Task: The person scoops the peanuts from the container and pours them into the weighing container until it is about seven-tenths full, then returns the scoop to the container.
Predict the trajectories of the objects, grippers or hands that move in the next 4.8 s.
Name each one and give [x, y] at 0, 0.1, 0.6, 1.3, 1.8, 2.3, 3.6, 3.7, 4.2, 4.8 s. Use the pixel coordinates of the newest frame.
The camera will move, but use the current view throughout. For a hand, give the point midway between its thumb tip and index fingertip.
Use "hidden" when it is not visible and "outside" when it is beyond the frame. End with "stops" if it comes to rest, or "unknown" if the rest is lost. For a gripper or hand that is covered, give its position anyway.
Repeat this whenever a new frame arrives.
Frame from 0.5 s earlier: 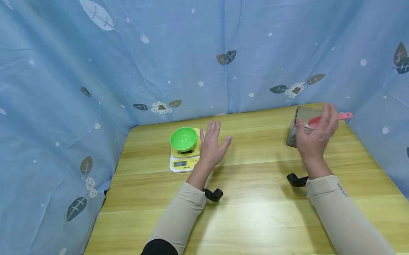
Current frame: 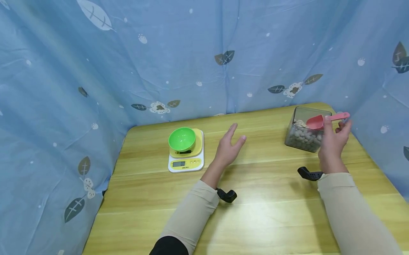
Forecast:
clear grey container of peanuts: [307, 130] [307, 130] [304, 130] [255, 138] [239, 142] stops
pink plastic scoop: [322, 121] [322, 121] [318, 120] [263, 128] [249, 133] [250, 136] [243, 133] [244, 132] [245, 132] [251, 129]
left hand: [239, 129] [242, 129] [247, 132] [241, 131] [225, 130] stops
right hand: [338, 116] [330, 115] [320, 116] [266, 121] [250, 126] [253, 136] [246, 134] [246, 135] [247, 131] [255, 127]

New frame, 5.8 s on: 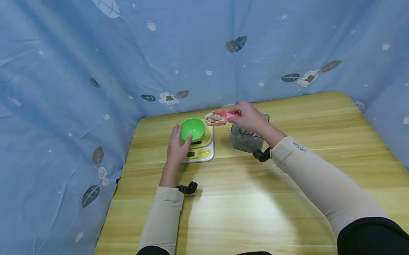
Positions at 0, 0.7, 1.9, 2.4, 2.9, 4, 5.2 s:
pink plastic scoop: [223, 116] [207, 123] [244, 110] [256, 119] [251, 124] [254, 126] [263, 117]
left hand: [184, 130] [181, 133] [201, 122] [232, 123] stops
right hand: [226, 116] [209, 122] [246, 110] [261, 115] [255, 125] [254, 127] [267, 115]

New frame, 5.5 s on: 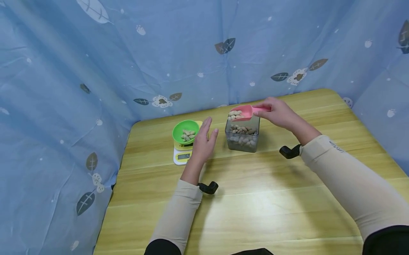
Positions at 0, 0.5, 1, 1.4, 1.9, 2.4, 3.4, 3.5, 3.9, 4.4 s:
pink plastic scoop: [248, 112] [216, 114] [198, 122] [194, 128] [194, 129] [208, 119] [246, 119] [245, 120] [242, 122] [241, 124]
left hand: [212, 122] [180, 130] [174, 135] [174, 136] [174, 136] [176, 133] [226, 124] stops
right hand: [251, 110] [219, 113] [200, 121] [195, 127] [195, 127] [209, 118] [248, 117] [247, 117] [243, 120] [242, 123]

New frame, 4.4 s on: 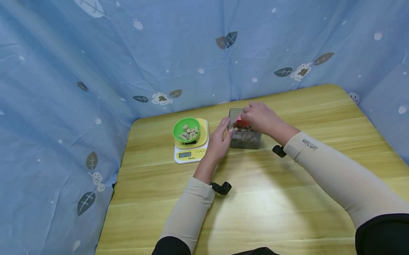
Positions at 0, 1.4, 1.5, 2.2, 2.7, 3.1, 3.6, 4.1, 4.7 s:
pink plastic scoop: [243, 122] [248, 123] [249, 122] [260, 115] [249, 109] [219, 110] [203, 118] [196, 121] [201, 117]
left hand: [229, 122] [232, 125] [232, 125] [232, 125] [208, 122] [180, 128] [174, 133] stops
right hand: [244, 121] [249, 122] [251, 120] [263, 113] [251, 107] [222, 108] [204, 118] [199, 120] [203, 115]

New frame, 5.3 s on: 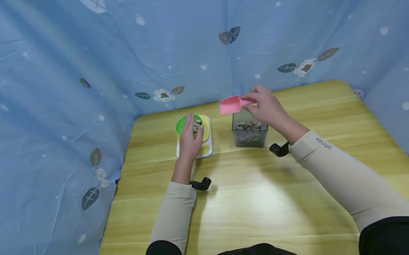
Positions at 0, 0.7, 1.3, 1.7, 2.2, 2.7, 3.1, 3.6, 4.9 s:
pink plastic scoop: [236, 104] [260, 114] [255, 121] [255, 124] [253, 120] [253, 114] [260, 112] [257, 106] [198, 118]
left hand: [195, 119] [235, 120] [237, 122] [237, 122] [237, 122] [237, 121] [236, 121] [227, 118] [176, 130]
right hand: [239, 102] [264, 111] [258, 121] [258, 124] [254, 119] [256, 113] [263, 111] [259, 105] [199, 117]

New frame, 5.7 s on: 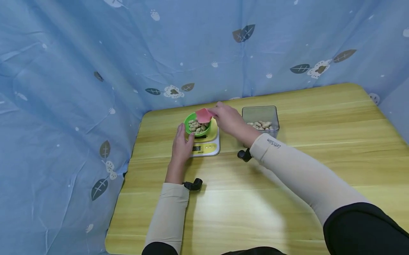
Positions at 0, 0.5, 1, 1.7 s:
pink plastic scoop: [206, 115] [227, 108] [264, 109] [260, 121]
right hand: [208, 113] [231, 107] [268, 108] [260, 119]

